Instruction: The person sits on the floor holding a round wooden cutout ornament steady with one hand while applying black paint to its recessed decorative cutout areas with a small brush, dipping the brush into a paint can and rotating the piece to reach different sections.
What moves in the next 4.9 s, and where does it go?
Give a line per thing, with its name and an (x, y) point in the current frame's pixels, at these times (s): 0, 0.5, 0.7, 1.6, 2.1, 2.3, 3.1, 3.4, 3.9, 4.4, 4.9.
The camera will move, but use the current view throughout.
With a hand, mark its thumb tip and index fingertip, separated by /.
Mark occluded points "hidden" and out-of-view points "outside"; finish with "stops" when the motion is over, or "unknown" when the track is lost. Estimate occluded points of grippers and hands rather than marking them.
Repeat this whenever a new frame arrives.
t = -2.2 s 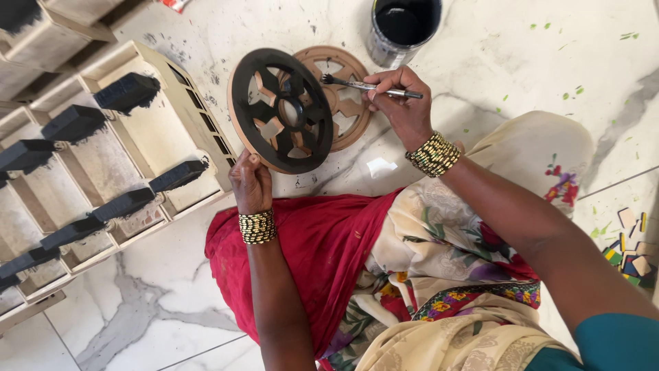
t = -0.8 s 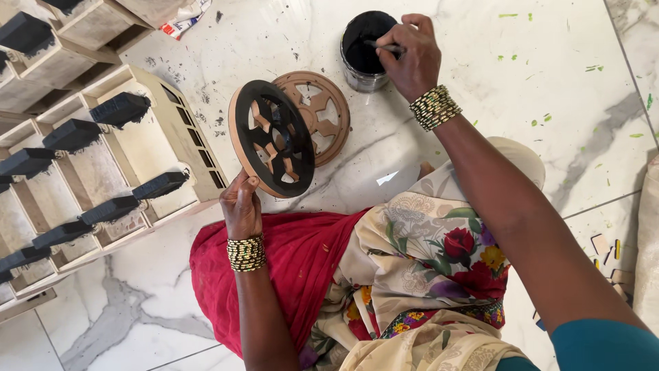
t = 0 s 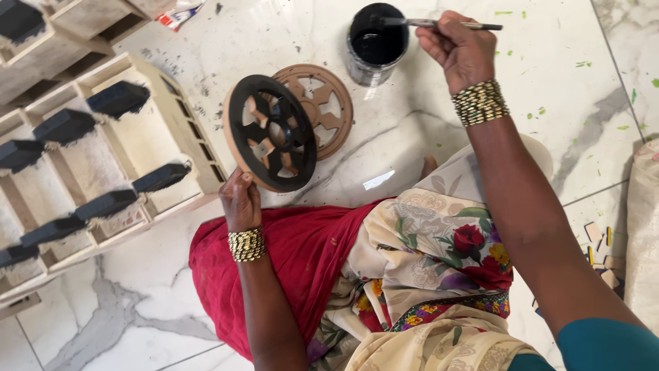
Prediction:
black-painted round wooden cutout wheel: (271, 133) (279, 131) (282, 131) (292, 129) (292, 128) (292, 128) (289, 131) stops
small paintbrush: (438, 24) (349, 86) (334, 109) (329, 110) (322, 128) (327, 136) (322, 130) (322, 134) (333, 128) (332, 120) (327, 110)
left hand: (246, 175)/(252, 159) (256, 173)/(258, 152) (262, 174)/(266, 152) (280, 173)/(281, 158) (280, 172)/(280, 154) (279, 173)/(277, 154) (274, 177)/(275, 157) (276, 175)/(274, 155) (277, 174)/(275, 155) (279, 176)/(278, 158) (270, 181)/(270, 160)
right hand: (445, 23)/(442, 16) (349, 87)/(349, 81) (327, 113)/(325, 109) (321, 117)/(316, 111) (320, 136)/(315, 131) (324, 141)/(319, 134) (324, 140)/(320, 137) (326, 141)/(320, 138) (333, 138)/(329, 135) (325, 125)/(325, 123) (318, 119)/(320, 112)

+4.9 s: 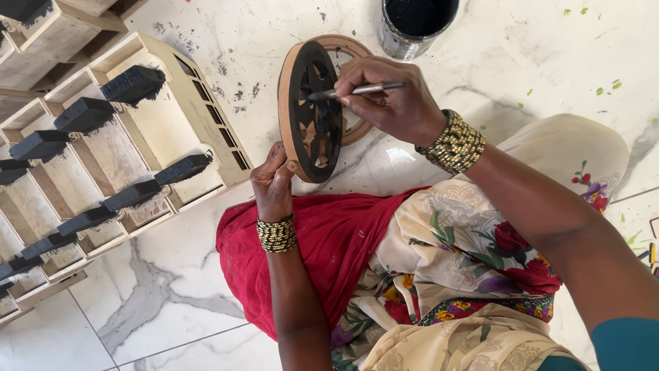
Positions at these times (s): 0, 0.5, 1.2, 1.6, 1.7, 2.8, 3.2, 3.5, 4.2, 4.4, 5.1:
small paintbrush: (355, 91) (362, 80) (351, 96) (355, 106) (353, 102) (364, 79) (363, 75) (362, 78) (356, 90) (367, 82) (344, 104)
right hand: (345, 100)/(347, 93) (354, 81)/(358, 78) (340, 96)/(346, 93) (344, 109)/(348, 98) (344, 109)/(348, 98) (352, 81)/(361, 77) (355, 79)/(363, 76) (350, 81)/(357, 78) (348, 88)/(354, 85) (347, 85)/(353, 85) (336, 107)/(339, 100)

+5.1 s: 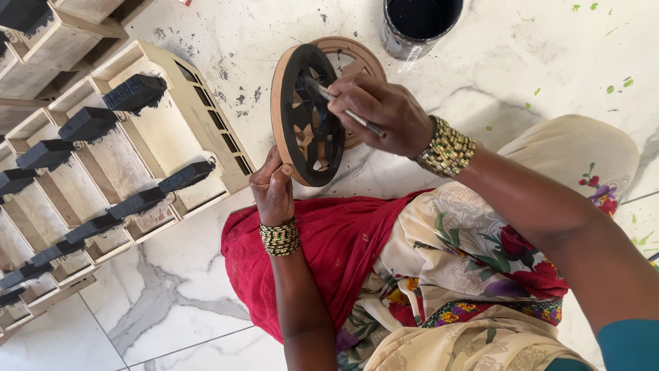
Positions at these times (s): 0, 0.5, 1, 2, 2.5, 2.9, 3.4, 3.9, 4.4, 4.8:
black-painted round wooden cutout wheel: (308, 114) (305, 121) (301, 124) (310, 121) (313, 112) (315, 122) (314, 116) (313, 113) (321, 115) (324, 118)
small paintbrush: (346, 108) (348, 110) (351, 87) (421, 10) outside (441, 18) outside outside (438, 59) (401, 79)
left hand: (289, 167)/(287, 141) (281, 178)/(281, 153) (274, 181)/(277, 160) (288, 178)/(290, 154) (295, 181)/(300, 155) (303, 192)/(300, 160) (302, 185)/(295, 154) (297, 184)/(299, 155) (303, 188)/(302, 157) (303, 191)/(304, 160)
right hand: (338, 111)/(341, 104) (339, 118)/(344, 110) (341, 92)/(343, 88) outside outside (434, 19)/(432, 20) outside outside (442, 56)/(439, 56) (387, 83)/(390, 76)

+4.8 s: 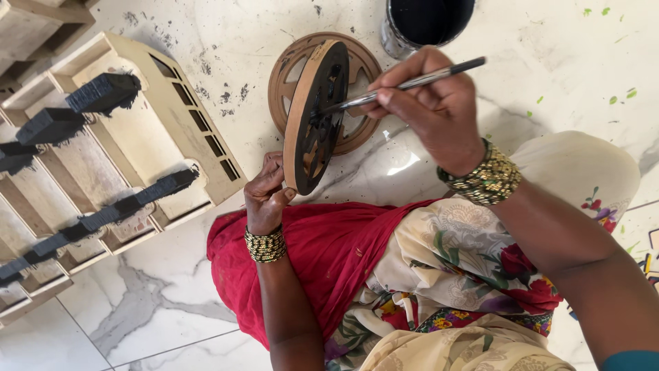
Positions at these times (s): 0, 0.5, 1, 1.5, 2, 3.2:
black-painted round wooden cutout wheel: (316, 116) (313, 118) (307, 116) (308, 116) (303, 116) (301, 116)
small paintbrush: (402, 87) (387, 100) (380, 121) (379, 122) (371, 111) (372, 109)
left hand: (293, 194)/(294, 161) (285, 195)/(289, 161) (281, 193)/(285, 161) (279, 193)/(281, 159) (275, 190)/(278, 162) (274, 188)/(276, 161)
right hand: (387, 90)/(391, 82) (367, 110)/(372, 104) (364, 128)/(366, 125) (361, 137)/(366, 133) (357, 118)/(364, 111) (354, 122)/(356, 115)

